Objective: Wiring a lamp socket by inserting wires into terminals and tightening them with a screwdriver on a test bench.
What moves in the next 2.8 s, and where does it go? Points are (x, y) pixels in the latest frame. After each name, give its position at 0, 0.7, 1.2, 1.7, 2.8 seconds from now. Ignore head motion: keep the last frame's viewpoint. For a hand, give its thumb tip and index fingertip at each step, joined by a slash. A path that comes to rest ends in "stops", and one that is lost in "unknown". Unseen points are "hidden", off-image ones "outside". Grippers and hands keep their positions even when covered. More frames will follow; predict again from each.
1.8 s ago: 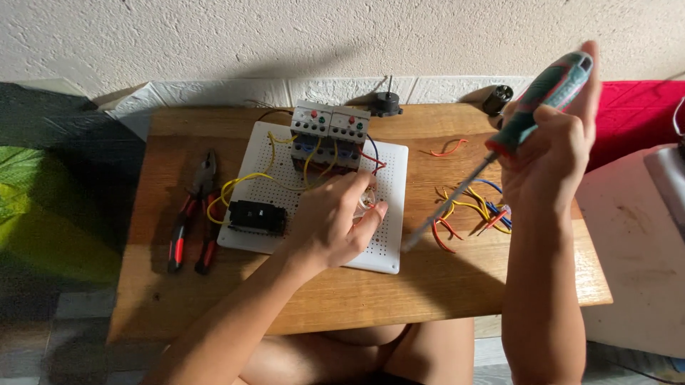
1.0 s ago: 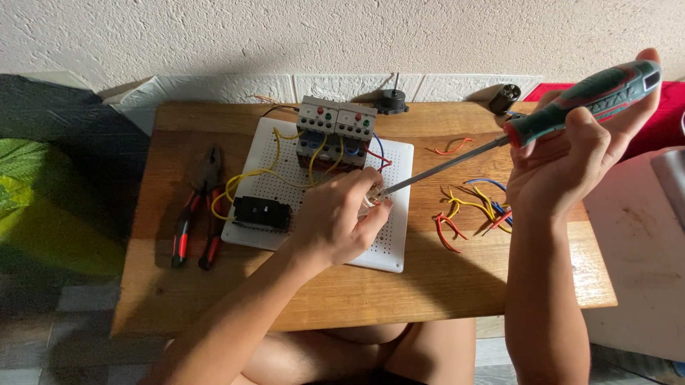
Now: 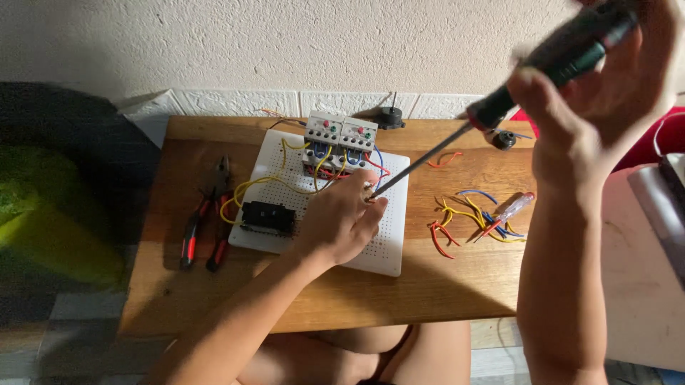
green-handled screwdriver: (478, 118) (449, 118) (452, 116) (439, 127) (449, 138)
white lamp socket body: (366, 195) (365, 197) (367, 198) (366, 205) (360, 209)
left hand: (383, 200)/(375, 187) (378, 197)/(378, 173) (382, 205)/(374, 191) (382, 206)/(375, 195) (374, 214)/(361, 210)
right hand: (524, 68)/outside outside/(563, 0) (542, 5)/(544, 32) (525, 36)/(536, 18) (589, 46)/outside

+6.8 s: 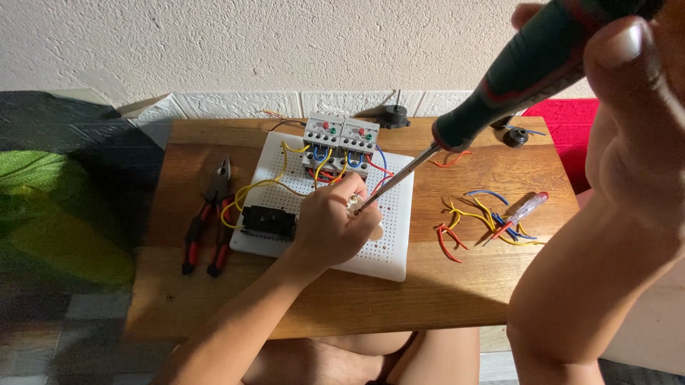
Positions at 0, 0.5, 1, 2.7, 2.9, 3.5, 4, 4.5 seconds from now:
green-handled screwdriver: (446, 138) (443, 136) (440, 133) (431, 133) (433, 133) (439, 135) (444, 131) (446, 130)

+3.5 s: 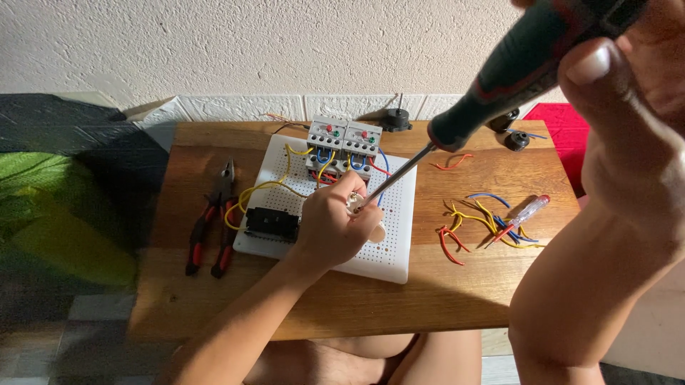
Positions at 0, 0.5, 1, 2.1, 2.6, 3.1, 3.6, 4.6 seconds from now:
green-handled screwdriver: (442, 137) (439, 134) (443, 133) (449, 164) (433, 184) (427, 190) stops
white lamp socket body: (355, 203) (355, 204) (354, 205) (356, 215) (354, 229) (360, 228) (371, 234) (418, 256)
red socket wire: hidden hidden hidden hidden (370, 229) (373, 228) (392, 231) (400, 221)
left hand: (368, 210)/(357, 208) (369, 209)/(358, 206) (370, 211)/(361, 205) (382, 226)/(375, 207) (368, 247)/(378, 223) (374, 251)/(380, 222) (373, 246)/(384, 211) (372, 235)/(398, 202)
right hand: (585, 53)/outside (572, 32)/(569, 3) (560, 25)/(571, 22) (466, 85)/(464, 74) (436, 129)/(448, 122) (417, 139)/(416, 124) (394, 161)/(388, 140) (410, 172)/(408, 161)

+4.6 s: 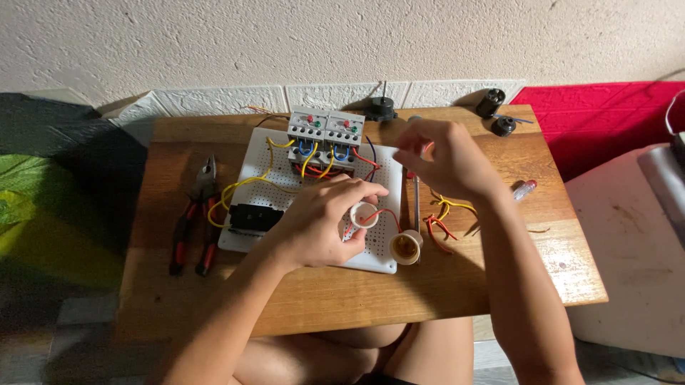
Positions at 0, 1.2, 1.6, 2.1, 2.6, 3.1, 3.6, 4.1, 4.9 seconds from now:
white lamp socket body: (406, 247) (403, 223) (392, 219) (414, 225) (420, 230) (418, 224) (412, 216) stops
white lamp socket cap: (364, 215) (369, 202) (373, 191) (403, 193) (418, 198) (412, 191) (412, 187) stops
blue wire: (375, 157) (375, 157) (375, 157) (375, 157) (381, 172) (387, 185) (392, 197) stops
red socket wire: (387, 212) (380, 196) (383, 193) (375, 210) (400, 203) (384, 204) (382, 208) (380, 211) (382, 215)
left hand: (360, 228)/(385, 193) (378, 216)/(374, 157) (378, 206)/(352, 142) (366, 178)/(359, 169) (381, 151)/(372, 144) (381, 171)/(387, 171) (370, 195)/(380, 191) (363, 193)/(379, 190) (359, 194)/(378, 195)
right hand: (397, 162)/(395, 151) (381, 202)/(378, 206) (386, 215)/(362, 174) (409, 213)/(402, 184) (427, 222)/(412, 190) (419, 213)/(407, 183) (417, 207)/(403, 185) (417, 207)/(406, 183) (415, 205)/(397, 179)

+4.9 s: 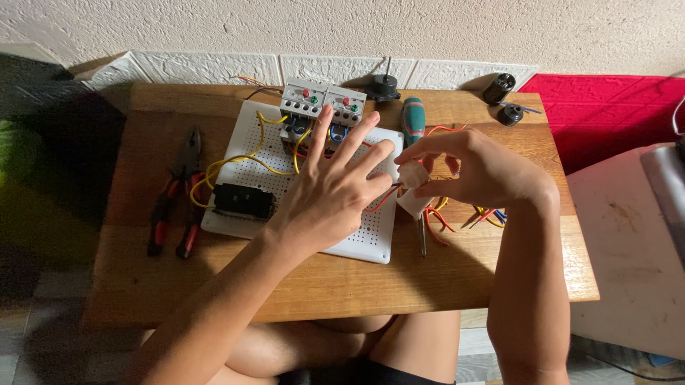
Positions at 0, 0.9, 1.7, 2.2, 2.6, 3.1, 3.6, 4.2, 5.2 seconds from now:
white lamp socket body: (414, 202) (398, 207) (391, 194) (379, 194) (379, 194) (382, 195) (391, 197) (376, 202) (376, 202)
white lamp socket cap: (413, 173) (394, 176) (377, 165) (366, 166) (363, 168) (359, 168) (371, 166) hidden hidden
blue wire: (393, 188) (373, 179) hidden hidden (372, 151) (371, 151) (383, 149) (380, 161) (377, 157)
red socket wire: (380, 204) (365, 193) (356, 191) (387, 169) (387, 171) (389, 174) (392, 169) (383, 178) (383, 178)
left hand: (357, 181)/(378, 184) (346, 168)/(353, 179) (350, 165)/(349, 174) (377, 170)/(382, 142) (372, 170)/(379, 140) (370, 171)/(380, 143) (379, 176)/(386, 141) (380, 177)/(372, 171) (371, 159)/(377, 163)
right hand: (416, 196)/(399, 167) (393, 208)/(384, 169) (381, 189)/(389, 153) (384, 184)/(377, 147) (381, 147)/(374, 145) (384, 149)/(377, 154) (387, 150)/(384, 157) (396, 145)/(395, 153) (387, 160)/(379, 134)

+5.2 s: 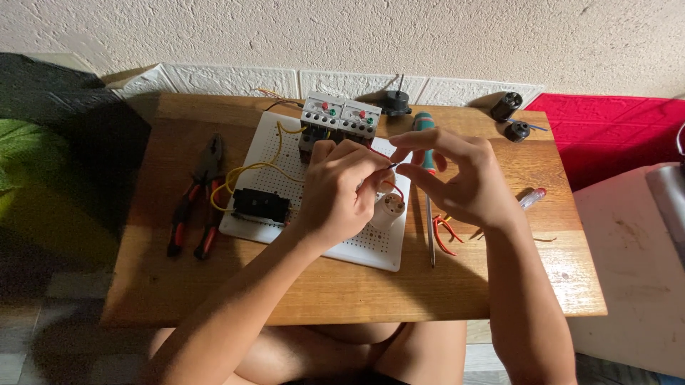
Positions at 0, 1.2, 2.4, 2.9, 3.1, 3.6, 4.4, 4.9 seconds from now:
white lamp socket body: (387, 211) (387, 211) (387, 211) (387, 211) (387, 211) (403, 183) (410, 182) (395, 195)
left hand: (386, 168)/(391, 172) (381, 168)/(387, 173) (376, 169)/(382, 173) (382, 171)/(385, 175) (381, 170)/(388, 172) (381, 166)/(388, 163) (395, 188)/(398, 178) (408, 209)/(391, 185)
right hand: (400, 169)/(394, 144) (400, 161)/(391, 166) (394, 169)/(394, 155) (397, 167)/(391, 169) (400, 190)/(394, 170) (400, 199)/(406, 166) (404, 203)/(411, 174) (398, 190)/(401, 185)

